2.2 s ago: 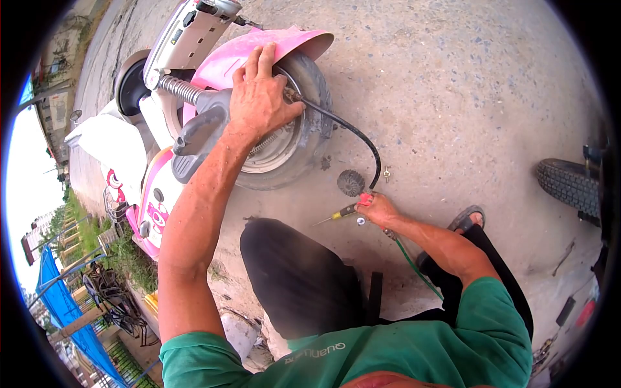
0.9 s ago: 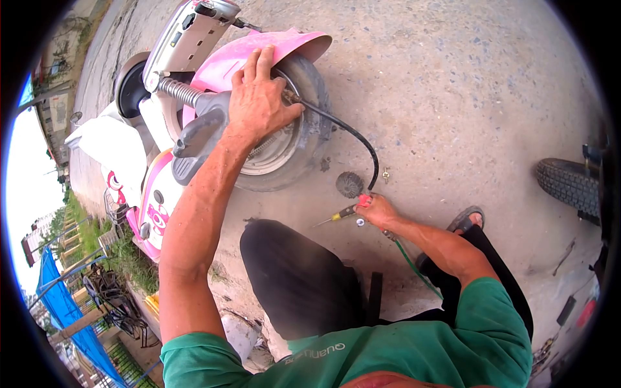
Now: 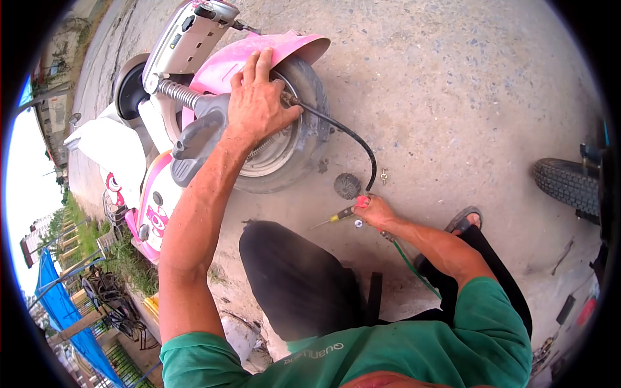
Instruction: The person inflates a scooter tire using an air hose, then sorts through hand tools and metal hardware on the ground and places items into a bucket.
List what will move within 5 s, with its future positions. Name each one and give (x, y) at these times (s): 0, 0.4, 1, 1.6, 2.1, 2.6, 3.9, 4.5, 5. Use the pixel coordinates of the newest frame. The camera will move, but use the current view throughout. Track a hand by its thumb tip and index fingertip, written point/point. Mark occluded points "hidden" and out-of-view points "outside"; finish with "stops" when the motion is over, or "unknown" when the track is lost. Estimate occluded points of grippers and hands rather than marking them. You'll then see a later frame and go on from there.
red tire inflator gun with gauge and hose: (363, 202) (362, 201) (362, 202) (364, 202) (365, 203) (381, 202) (427, 220) (435, 207) (435, 207)
scooter rear wheel: (270, 133) (270, 133) (270, 133) (270, 133) (270, 133) (270, 133) (270, 133) (267, 114) (267, 111)
right hand: (353, 207)/(363, 208) (353, 208)/(362, 207) (354, 208)/(363, 209) (355, 210)/(357, 202) (355, 211)/(359, 207) (376, 214)/(379, 211) (434, 223)/(434, 225) (461, 211)/(465, 208) (462, 231)/(464, 228)

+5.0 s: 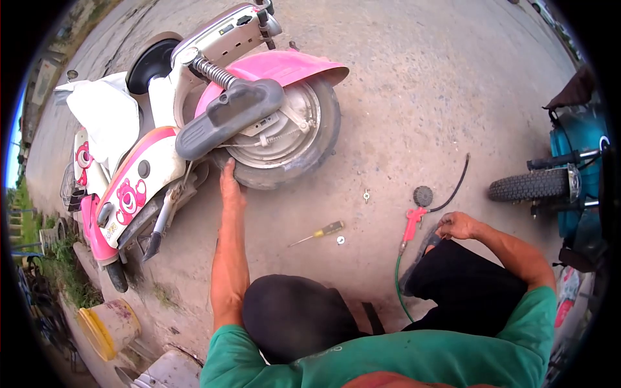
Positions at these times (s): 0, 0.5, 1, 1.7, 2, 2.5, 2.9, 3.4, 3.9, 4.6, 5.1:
scooter rear wheel: (274, 123) (278, 128) (282, 128) (283, 131) (277, 130) (273, 129) (270, 129) (269, 132) stops
yellow and black screwdriver: (320, 233) (320, 233) (320, 233) (320, 233) (320, 233) (319, 233) (340, 226) (356, 153) (329, 182) (331, 177) (324, 197)
left hand: (231, 159)/(234, 154) (220, 150)/(227, 148) (248, 170)/(252, 166) (248, 170)/(252, 169) (232, 164)/(238, 165) (233, 166)/(238, 165) (234, 167)/(239, 165) (237, 168)/(241, 167) (239, 170)/(243, 168) (222, 184)/(232, 185) (224, 193)/(237, 193)
right hand: (441, 231)/(441, 231) (439, 232)/(439, 231) (440, 227)/(438, 227) (439, 226)/(437, 225) (427, 223)/(425, 219) (333, 235)/(326, 229) (352, 229)/(349, 222) (363, 165)/(358, 148) (342, 201)/(329, 179) (339, 191)/(328, 171) (341, 204)/(322, 192)

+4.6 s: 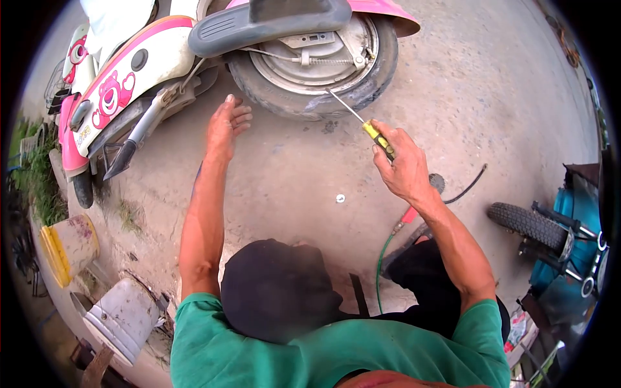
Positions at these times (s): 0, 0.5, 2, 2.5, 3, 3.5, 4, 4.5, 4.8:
yellow and black screwdriver: (370, 129) (351, 148) (362, 132) (336, 196) (336, 207) (337, 206) (344, 204) (350, 208) (350, 213)
left hand: (230, 96)/(240, 102) (228, 108)/(242, 113) (215, 139)/(222, 139) (225, 91)/(233, 96) (241, 59)/(248, 59) (285, 102)/(290, 110) (270, 88)/(272, 90) (240, 169)/(221, 155) (215, 195)/(195, 180)
right hand: (377, 149)/(376, 121) (369, 163)/(354, 142) (373, 152)/(368, 128) (351, 208)/(339, 190) (348, 219)/(338, 202) (347, 219)/(341, 201) (355, 217)/(350, 200) (360, 219)/(359, 207) (362, 225)/(363, 216)

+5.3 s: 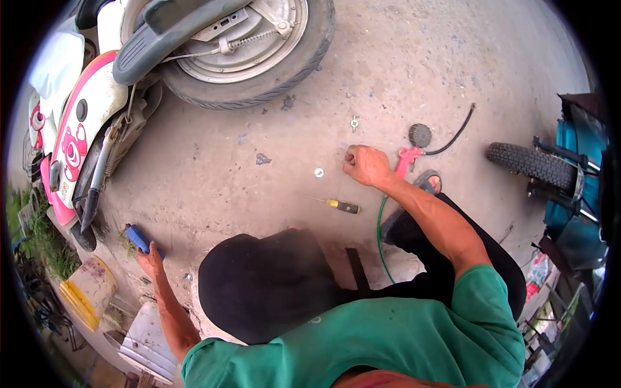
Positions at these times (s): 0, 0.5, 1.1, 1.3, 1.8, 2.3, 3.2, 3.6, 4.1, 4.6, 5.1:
yellow and black screwdriver: (335, 204) (335, 204) (346, 209) (346, 207) (310, 172) (372, 163) (571, 298) (565, 295) (547, 317) (558, 308) (541, 331)
small metal valve tool: (354, 122) (356, 122) (358, 139) (357, 141) hidden hidden hidden hidden hidden hidden hidden
left hand: (153, 242)/(144, 247) (186, 215)/(180, 208) (335, 219)/(346, 211) (336, 216)/(346, 208) (302, 179)/(304, 168) (377, 194)/(381, 166) (574, 304)/(571, 296) (566, 300)/(565, 291) (544, 323)/(545, 317) (556, 312)/(557, 302) (541, 333)/(540, 331)
right hand: (347, 167)/(351, 160) (357, 127)/(361, 123) (352, 144)/(349, 144) (352, 146)/(349, 146) (358, 107)/(360, 113) (519, 216)/(511, 213) (508, 360)/(505, 366) outside outside outside (499, 375)/(501, 375)

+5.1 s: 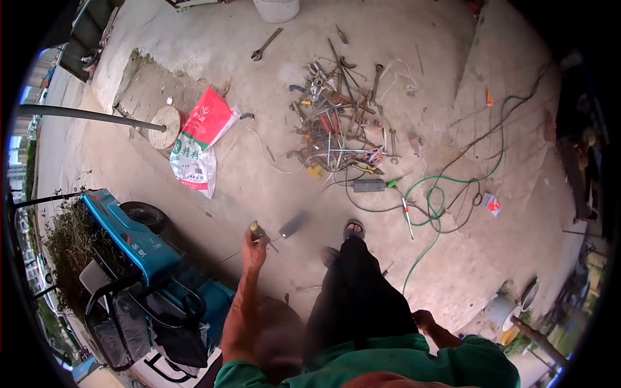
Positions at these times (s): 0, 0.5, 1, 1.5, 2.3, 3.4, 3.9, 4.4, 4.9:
yellow and black screwdriver: (258, 233) (214, 236) (196, 110) outside hidden hidden hidden hidden hidden
white plastic bucket: (277, 7) (277, 7) (277, 7) (277, 7) outside (463, 87) (459, 77) stops
small clear plastic jar with yellow label: hidden hidden hidden hidden hidden (378, 121) (378, 121) (375, 124) (395, 101)
left hand: (265, 239)/(260, 229) (218, 239)/(215, 234) (201, 109)/(197, 113) outside outside (480, 65)/(478, 66) (452, 84)/(461, 90) (372, 114)/(377, 131) (399, 95)/(398, 109)
right hand: (412, 317)/(411, 320) (394, 200)/(395, 204) (387, 150)/(385, 152) (323, 61)/(319, 63) outside (393, 71)/(391, 69) (384, 122)/(383, 129) (362, 105)/(364, 111) (397, 96)/(389, 98)

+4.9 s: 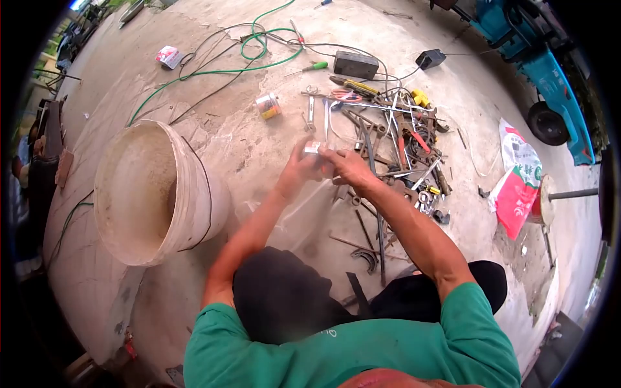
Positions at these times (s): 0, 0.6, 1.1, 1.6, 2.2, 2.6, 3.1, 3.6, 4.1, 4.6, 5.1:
white plastic bucket: (158, 194) (158, 194) (158, 194) (158, 194) (158, 194) (158, 194) (158, 194) (158, 194) (158, 194) (158, 194) (174, 202)
small clear plastic jar with yellow label: (314, 155) (300, 196) (303, 195) (302, 175) (308, 167) (316, 170) (224, 169) (165, 207) hidden hidden hidden
small clear plastic jar with yellow label: (269, 106) (269, 106) (269, 106) (269, 106) (269, 106) (269, 106) (269, 106) (269, 106) (272, 96) (283, 120) hidden
left hand: (313, 154)/(312, 138) (295, 171)/(313, 180) (287, 162)/(309, 164) (279, 159)/(311, 162) (291, 163)/(283, 145) (296, 159)/(311, 156) (221, 182)/(181, 153) (255, 138)/(238, 115) (284, 105)/(272, 88) (280, 128)/(272, 89) (160, 211)/(157, 206)
right hand: (322, 147)/(325, 163) (323, 204)/(286, 190) (300, 224)/(278, 182) (305, 196)/(290, 152) (302, 158)/(310, 166) (306, 180)/(320, 152) (339, 128)/(338, 140) (370, 133)/(370, 136) (411, 173)/(412, 178) (395, 171)/(398, 172) (412, 165)/(414, 162)

